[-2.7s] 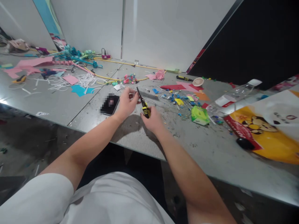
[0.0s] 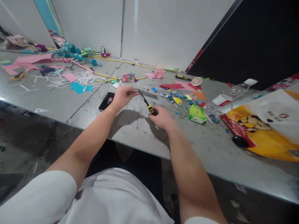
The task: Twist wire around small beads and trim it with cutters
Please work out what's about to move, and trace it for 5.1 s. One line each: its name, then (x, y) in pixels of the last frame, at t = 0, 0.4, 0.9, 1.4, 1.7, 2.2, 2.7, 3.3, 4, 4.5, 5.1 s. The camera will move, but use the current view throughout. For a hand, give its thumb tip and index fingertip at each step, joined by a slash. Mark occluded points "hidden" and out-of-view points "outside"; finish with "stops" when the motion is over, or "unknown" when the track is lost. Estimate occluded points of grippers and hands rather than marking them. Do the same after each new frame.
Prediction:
left hand: (138, 94)/(135, 95) (138, 93)/(136, 95) (142, 91)/(136, 93) (142, 93)/(135, 93) (141, 90)/(135, 91) (139, 91)/(134, 92) (139, 94)/(134, 94) (136, 90)/(135, 87) (134, 86)/(130, 84) (135, 83)/(131, 86) (135, 83)/(130, 87)

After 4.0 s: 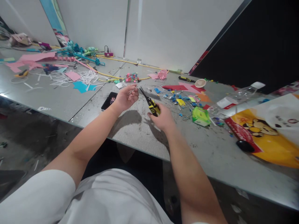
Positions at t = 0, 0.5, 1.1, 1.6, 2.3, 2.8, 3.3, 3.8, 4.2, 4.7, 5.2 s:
left hand: (137, 86)/(133, 85) (138, 83)/(134, 86) (139, 84)/(133, 87) (138, 91)/(133, 88) (141, 90)/(136, 87) (143, 89)/(137, 85) (142, 91)/(139, 89) (141, 91)/(138, 91) (140, 92)/(138, 93) (141, 91)/(138, 93) (144, 91)/(137, 92)
right hand: (146, 113)/(149, 105) (145, 113)/(148, 104) (145, 114)/(147, 104) (148, 116)/(147, 104) (149, 114)/(147, 104) (151, 110)/(152, 102) (151, 112)/(152, 102) (149, 112)/(150, 103) (153, 112)/(154, 102) (151, 113)/(151, 105) (147, 114)/(148, 110)

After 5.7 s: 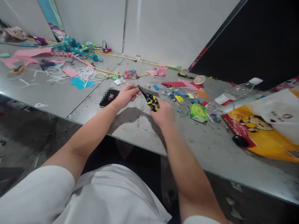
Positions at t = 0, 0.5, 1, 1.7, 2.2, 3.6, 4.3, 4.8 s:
black and yellow needle-nose pliers: (151, 101) (150, 103) (150, 103) (150, 103) (156, 106) (168, 110) stops
thin wire with small beads: (138, 87) (139, 87) (138, 87) (137, 88) (142, 95) (145, 107) (145, 106) (146, 103)
left hand: (141, 89)/(136, 89) (141, 88)/(137, 89) (140, 88)/(137, 89) (137, 88)/(136, 89) (141, 92)/(141, 92) (143, 109)/(143, 110) (145, 110)/(142, 110) (149, 106)/(145, 105)
right hand: (150, 110)/(151, 100) (146, 111)/(146, 107) (148, 110)/(147, 107) (147, 112)/(149, 102) (151, 110)/(158, 108) (143, 108)/(143, 110) (143, 108)/(144, 109) (145, 104)/(145, 105)

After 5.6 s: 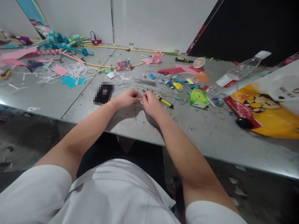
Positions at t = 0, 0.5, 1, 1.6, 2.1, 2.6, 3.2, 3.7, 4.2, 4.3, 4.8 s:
black and yellow needle-nose pliers: (161, 100) (161, 100) (161, 100) (153, 101) (153, 88) (150, 90) (150, 90) (150, 92) (149, 92) (149, 92) (150, 94)
thin wire with small beads: (142, 97) (143, 95) (142, 97) (138, 91) (134, 81) (135, 81) (134, 83) (134, 85) stops
left hand: (143, 102)/(139, 100) (143, 100)/(140, 98) (141, 102)/(139, 99) (140, 94)/(139, 92) (137, 82)/(134, 82) (137, 84)/(134, 82) (136, 86)/(133, 86) (135, 88)/(133, 87) stops
right hand: (140, 98)/(141, 99) (140, 93)/(143, 96) (140, 97)/(140, 98) (153, 109)/(157, 104) (154, 99)/(153, 88) (153, 99)/(152, 87) (155, 100)/(153, 88) (155, 100)/(153, 90) (154, 101)/(152, 90) (154, 101)/(152, 90) (155, 102)/(152, 97)

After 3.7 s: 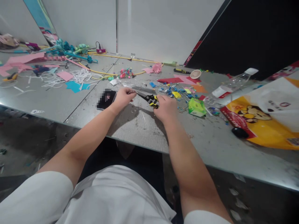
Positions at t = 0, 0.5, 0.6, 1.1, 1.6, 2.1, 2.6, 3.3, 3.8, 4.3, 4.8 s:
black and yellow needle-nose pliers: (152, 100) (151, 100) (151, 100) (152, 102) (153, 99) (152, 100) (152, 100) (151, 101) (150, 101) (148, 105) (149, 102)
right hand: (156, 107)/(153, 97) (154, 108)/(153, 98) (154, 108)/(153, 98) (155, 109)/(152, 104) (156, 107)/(155, 95) (155, 106)/(153, 95) (155, 107)/(152, 95) (152, 107)/(151, 96) (152, 106)/(151, 96) (144, 113)/(143, 110) (151, 109)/(149, 99)

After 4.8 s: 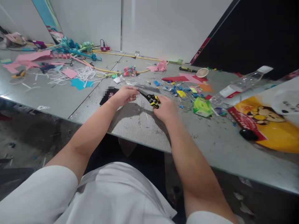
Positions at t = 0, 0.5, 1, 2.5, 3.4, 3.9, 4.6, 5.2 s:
right hand: (154, 108)/(153, 97) (148, 110)/(147, 107) (153, 108)/(151, 102) (147, 113)/(148, 108) (157, 106)/(157, 95) (156, 106)/(157, 95) (154, 109)/(154, 102) (158, 109)/(157, 99)

